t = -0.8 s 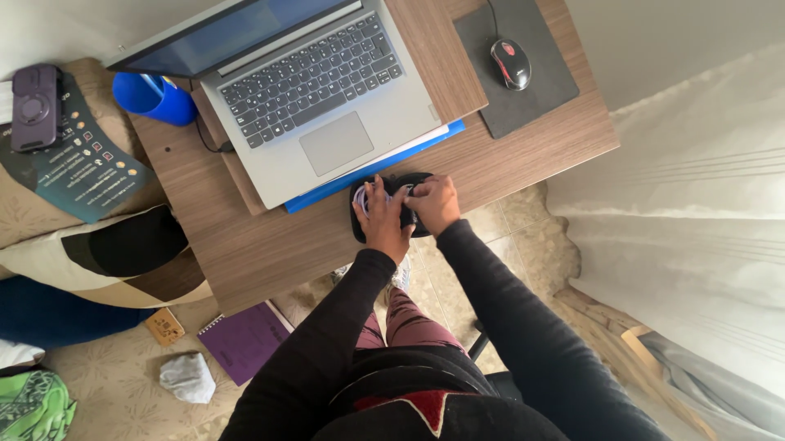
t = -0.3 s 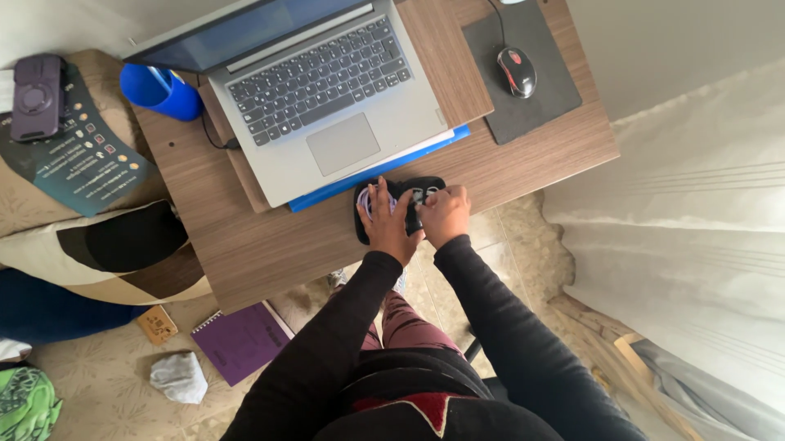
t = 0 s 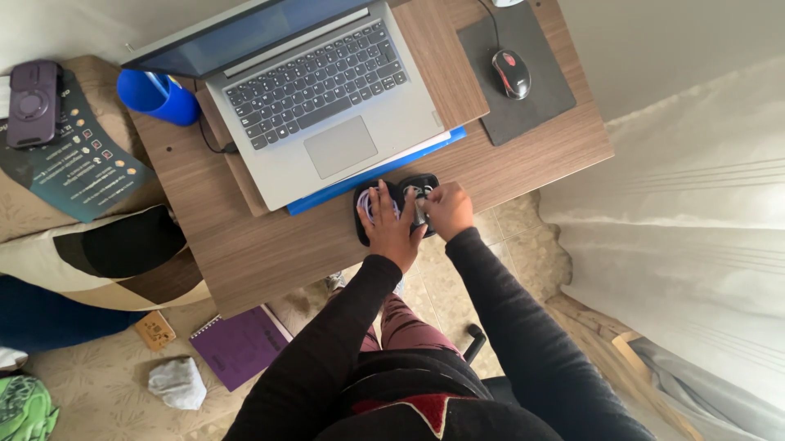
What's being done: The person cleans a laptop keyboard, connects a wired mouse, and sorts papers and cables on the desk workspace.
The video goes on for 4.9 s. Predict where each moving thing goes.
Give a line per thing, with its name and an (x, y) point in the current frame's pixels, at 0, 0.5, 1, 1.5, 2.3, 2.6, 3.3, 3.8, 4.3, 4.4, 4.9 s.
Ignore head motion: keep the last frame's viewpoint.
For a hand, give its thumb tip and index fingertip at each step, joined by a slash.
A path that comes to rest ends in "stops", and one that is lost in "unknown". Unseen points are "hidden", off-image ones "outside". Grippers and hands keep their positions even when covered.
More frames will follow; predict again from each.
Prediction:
purple zippered case: (397, 208) (402, 209) (399, 209) (402, 210) (398, 205) (398, 207) (402, 207) (403, 202) (415, 196) (416, 201) (408, 204)
left hand: (424, 228)/(410, 190) (421, 230)/(415, 194) (423, 228)/(414, 192) (426, 231)/(411, 192) (379, 219)/(362, 198) (380, 220)/(349, 193) (379, 202)/(369, 190) (382, 199)/(370, 182) (437, 193)/(401, 171) (402, 183)/(379, 181) (401, 192)/(413, 198)
right hand: (420, 203)/(432, 203) (424, 227)/(436, 228) (428, 227)/(432, 226) (433, 223)/(438, 223) (390, 208)/(397, 179) (391, 208)/(385, 191) (405, 213)/(394, 198) (393, 194)/(399, 183) (434, 175)/(433, 177) (434, 176)/(430, 177) (414, 204)/(430, 168)

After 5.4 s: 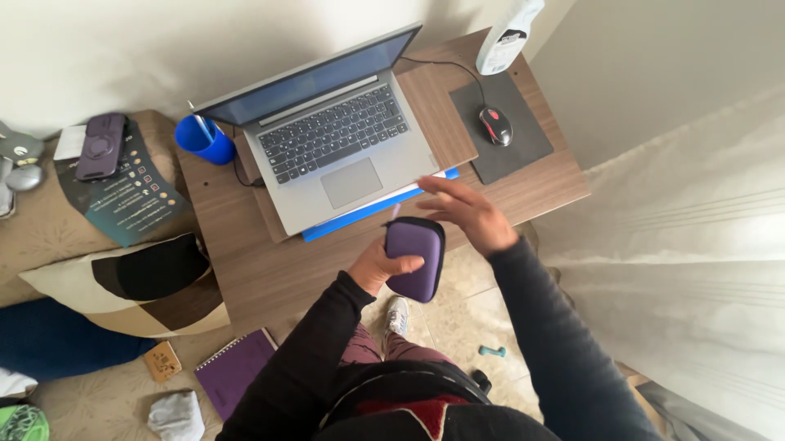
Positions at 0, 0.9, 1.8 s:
purple zippered case: (415, 258) (396, 232) (412, 316)
left hand: (418, 262)/(423, 239) (380, 219)/(406, 216) (416, 323)/(428, 304)
right hand: (447, 190)/(423, 181) (420, 252)/(408, 235) (420, 259)/(410, 260)

